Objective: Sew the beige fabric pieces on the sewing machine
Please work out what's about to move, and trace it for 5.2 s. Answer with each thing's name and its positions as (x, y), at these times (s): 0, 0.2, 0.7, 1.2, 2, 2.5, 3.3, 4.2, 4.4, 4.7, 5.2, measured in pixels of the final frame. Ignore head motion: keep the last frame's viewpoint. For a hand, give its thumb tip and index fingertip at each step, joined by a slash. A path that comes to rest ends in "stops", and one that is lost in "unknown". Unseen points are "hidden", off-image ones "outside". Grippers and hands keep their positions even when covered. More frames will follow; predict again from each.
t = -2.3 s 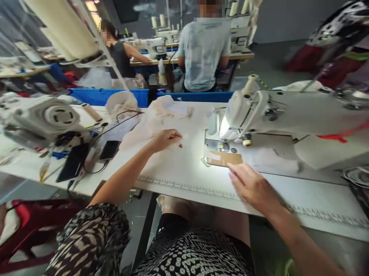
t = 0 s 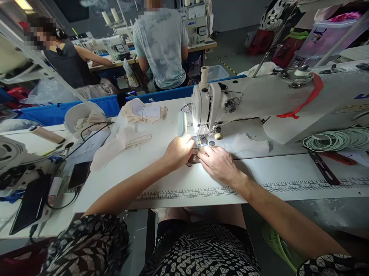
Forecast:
sheer beige fabric piece: (176, 159) (170, 156) (172, 154) (173, 151) (174, 149) (189, 150) (164, 169) (154, 161) (150, 164) (146, 157) (175, 160)
left hand: (193, 150)/(192, 151) (193, 160)/(198, 156) (196, 157)/(200, 152) (197, 153)/(201, 151) (197, 152)/(197, 153) (184, 141)/(183, 145) (167, 155)/(166, 159) unknown
right hand: (202, 157)/(200, 157) (201, 158)/(199, 156) (213, 146)/(210, 148) (212, 147)/(208, 147) (212, 136)/(215, 145) (210, 145)/(206, 146) (198, 151)/(196, 155) (217, 149)/(208, 149) (215, 157)/(203, 156) (208, 161)/(197, 160) (205, 161)/(196, 157)

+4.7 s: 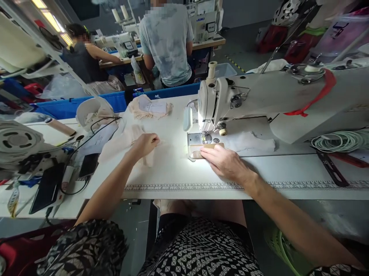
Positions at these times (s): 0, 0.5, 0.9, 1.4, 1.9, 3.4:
sheer beige fabric piece: (151, 152) (179, 157) (180, 157) (179, 156) (171, 153) (169, 151)
left hand: (163, 143)/(161, 147) (197, 146)/(195, 148) (198, 147)/(194, 148) (198, 147)/(195, 149) (195, 156)/(201, 154) (203, 152)/(202, 152)
right hand: (212, 159)/(201, 157) (209, 158)/(199, 154) (216, 156)/(204, 151) (211, 155)/(203, 153) (208, 154)/(202, 153) (217, 134)/(220, 143)

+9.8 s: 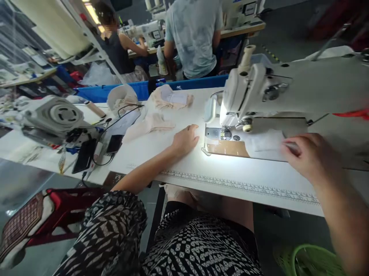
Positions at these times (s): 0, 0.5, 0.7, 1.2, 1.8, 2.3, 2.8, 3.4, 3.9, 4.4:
sheer beige fabric piece: hidden (154, 140) (154, 142) (188, 144) (200, 150) (200, 149) (194, 143) (191, 141) (195, 141) (196, 139)
left hand: (194, 136)/(196, 129) (166, 127)/(166, 127) (164, 128)/(165, 129) (200, 137)/(199, 139) (214, 143)/(212, 144) (215, 143)/(212, 144) (213, 154)/(217, 151) (218, 148)/(219, 146) stops

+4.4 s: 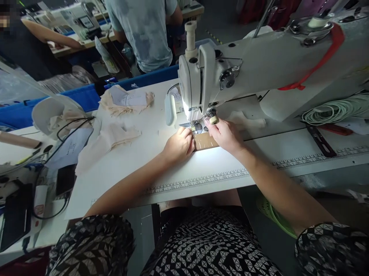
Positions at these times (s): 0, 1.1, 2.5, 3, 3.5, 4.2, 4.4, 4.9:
sheer beige fabric piece: (170, 140) (176, 157) (154, 156) (140, 158) (148, 157) (160, 152) (161, 152) (149, 151)
left hand: (194, 140)/(195, 139) (177, 141)/(176, 147) (135, 136)/(140, 137) unknown
right hand: (207, 121)/(210, 131) (189, 141)/(187, 138) (219, 134)/(212, 136) (214, 144)/(202, 147) (201, 150)/(190, 147) (211, 142)/(200, 142) (209, 142)/(198, 142) (203, 142)/(198, 143)

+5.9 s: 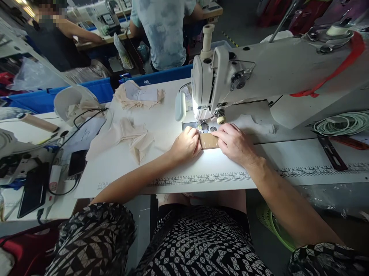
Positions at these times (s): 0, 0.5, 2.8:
left hand: (199, 140)/(200, 140) (199, 141)/(200, 140) (165, 189)/(165, 187)
right hand: (221, 136)/(211, 138) (213, 119)/(217, 130) (204, 207)/(198, 208)

